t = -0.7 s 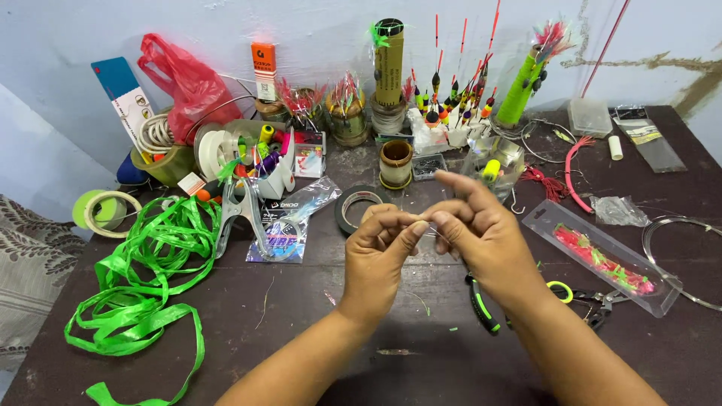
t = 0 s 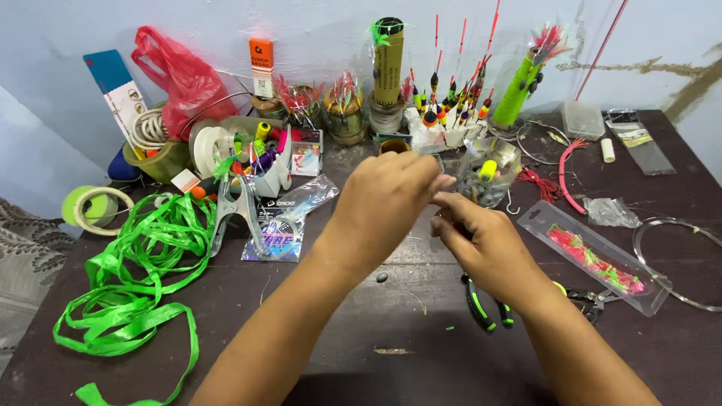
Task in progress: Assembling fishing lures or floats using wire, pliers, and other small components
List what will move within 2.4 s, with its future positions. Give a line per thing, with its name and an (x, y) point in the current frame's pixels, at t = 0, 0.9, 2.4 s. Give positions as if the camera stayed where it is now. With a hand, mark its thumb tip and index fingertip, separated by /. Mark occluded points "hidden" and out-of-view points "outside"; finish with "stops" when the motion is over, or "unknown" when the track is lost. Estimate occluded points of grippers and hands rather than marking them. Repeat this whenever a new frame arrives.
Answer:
thin clear fishing line: (439, 201) (366, 194) (447, 232)
left hand: (447, 178)/(433, 177) (339, 155)/(350, 160) (444, 233)/(451, 229)
right hand: (434, 223)/(423, 202) (508, 199)/(500, 186) (455, 237)/(443, 239)

